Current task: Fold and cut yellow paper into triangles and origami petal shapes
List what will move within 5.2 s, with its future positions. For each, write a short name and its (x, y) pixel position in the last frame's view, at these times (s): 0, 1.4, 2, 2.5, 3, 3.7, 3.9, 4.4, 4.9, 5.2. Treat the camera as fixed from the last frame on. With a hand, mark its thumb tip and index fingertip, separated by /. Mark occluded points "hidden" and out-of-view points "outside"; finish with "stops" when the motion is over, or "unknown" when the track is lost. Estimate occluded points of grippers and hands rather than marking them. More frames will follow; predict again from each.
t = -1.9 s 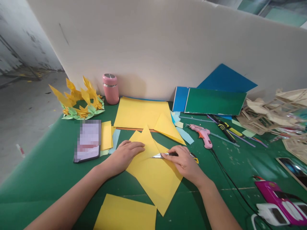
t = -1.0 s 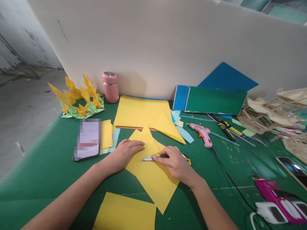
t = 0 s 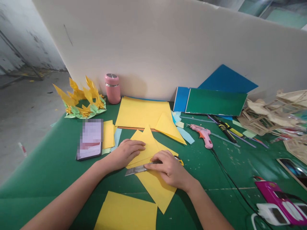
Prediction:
yellow utility knife: (151, 167) (157, 166) (157, 166) (159, 165) (181, 146) (184, 149) stops
folded yellow paper triangle: (149, 141) (153, 130) (167, 127) stops
yellow rectangular paper offcut: (139, 158) (145, 147) (142, 165) (138, 211) stops
yellow paper sheet: (157, 183) (157, 183) (157, 183) (157, 183) (153, 167) (152, 166) (152, 165) (150, 162) (149, 167) (149, 167)
left hand: (139, 152)/(145, 151) (137, 152)/(141, 155) (140, 169)/(142, 166) (145, 163)/(145, 170) (139, 156)/(138, 138) (138, 156)/(140, 138) (137, 152)/(138, 141) (136, 152)/(135, 152) (133, 158)/(135, 153) (135, 158)/(140, 151)
right hand: (154, 167)/(144, 167) (155, 133)/(150, 132) (179, 123)/(177, 119) (163, 172)/(156, 160) (182, 149)/(180, 145) (155, 145)/(153, 135) (159, 141)/(157, 140) (156, 151)/(142, 146) (150, 160)/(140, 157) (147, 163)/(139, 159)

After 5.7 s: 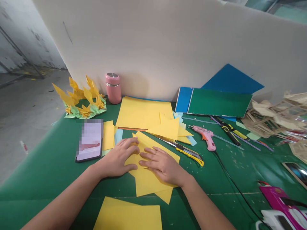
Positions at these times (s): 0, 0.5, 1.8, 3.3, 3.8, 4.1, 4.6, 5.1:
left hand: (137, 165)/(137, 156) (140, 174)/(139, 154) (141, 176)/(139, 155) (139, 174)/(137, 154) (140, 174)/(137, 155) (141, 171)/(138, 154) (142, 167)/(138, 154) (143, 173)/(138, 155)

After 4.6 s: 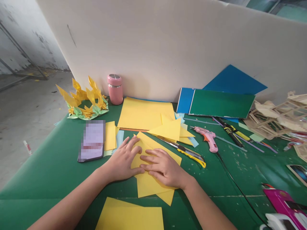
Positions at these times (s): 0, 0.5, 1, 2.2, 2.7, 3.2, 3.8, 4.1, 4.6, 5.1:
yellow paper sheet: (149, 174) (149, 174) (150, 174) (152, 170) (152, 169) (152, 166) (150, 170) (149, 170) (147, 168) (146, 168)
left hand: (143, 168)/(140, 155) (144, 174)/(140, 155) (146, 168)/(140, 155) (142, 167)/(143, 163) (142, 168)/(143, 163) (140, 145)/(136, 146) (141, 149)/(137, 154) (140, 149)/(137, 152) (135, 148)/(139, 150) (137, 147)/(142, 149)
right hand: (148, 171)/(139, 168) (148, 171)/(139, 168) (148, 171)/(139, 168) (143, 144)/(133, 136) (140, 144)/(137, 134) (143, 139)/(145, 140) (142, 138)/(146, 140) (143, 137)/(145, 140) (141, 141)/(143, 143) (140, 140)/(142, 145)

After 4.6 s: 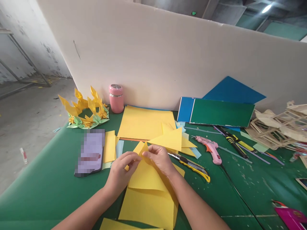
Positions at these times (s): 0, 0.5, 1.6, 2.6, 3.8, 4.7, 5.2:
yellow paper sheet: (149, 183) (147, 183) (151, 185) (154, 191) (154, 194) (146, 180) (142, 182)
left hand: (136, 160)/(140, 162) (138, 159)/(143, 161) (139, 162)/(147, 163) (140, 166)/(151, 161) (141, 166)/(154, 163) (132, 154)/(135, 151) (135, 158)/(138, 161)
right hand: (142, 153)/(144, 154) (142, 151)/(144, 157) (143, 149)/(145, 155) (144, 148)/(144, 151) (147, 153)/(148, 155) (141, 174)/(135, 163) (141, 182)/(132, 167)

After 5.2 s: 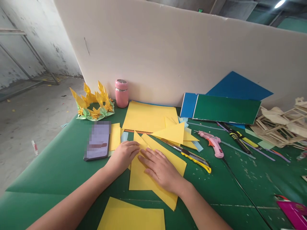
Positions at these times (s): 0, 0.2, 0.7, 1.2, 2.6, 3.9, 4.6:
yellow utility knife: (193, 157) (193, 157) (193, 157) (193, 157) (180, 148) (193, 156) (193, 156)
yellow paper sheet: (145, 170) (145, 170) (146, 170) (147, 166) (147, 148) (143, 165) (142, 160)
left hand: (139, 148)/(141, 151) (139, 150)/(140, 151) (140, 152)/(138, 152) (138, 153)/(138, 151) (134, 132)/(137, 135) (142, 147)/(148, 143) (143, 150)/(147, 154)
right hand: (143, 169)/(135, 156) (143, 170)/(136, 156) (140, 156)/(139, 151) (158, 165)/(156, 165) (188, 150)/(185, 152) (165, 163)/(153, 166) (159, 162)/(157, 168)

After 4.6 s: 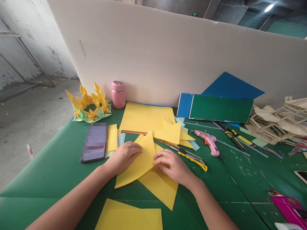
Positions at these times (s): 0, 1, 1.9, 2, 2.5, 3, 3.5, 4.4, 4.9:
yellow paper sheet: (139, 161) (144, 151) (146, 152) (146, 152) (147, 152) stops
left hand: (140, 151)/(145, 155) (134, 154)/(141, 147) (137, 154)/(143, 154) (136, 154)/(144, 155) (139, 153)/(145, 157) (140, 153)/(146, 156) (139, 152)/(147, 155) (137, 152)/(147, 155) (136, 153)/(147, 155)
right hand: (156, 163)/(154, 169) (155, 152)/(163, 161) (152, 152)/(161, 159) (153, 151)/(161, 158) (152, 151)/(161, 158) (152, 152)/(161, 158) (155, 154)/(163, 160) (158, 155)/(166, 161) (150, 159)/(155, 168)

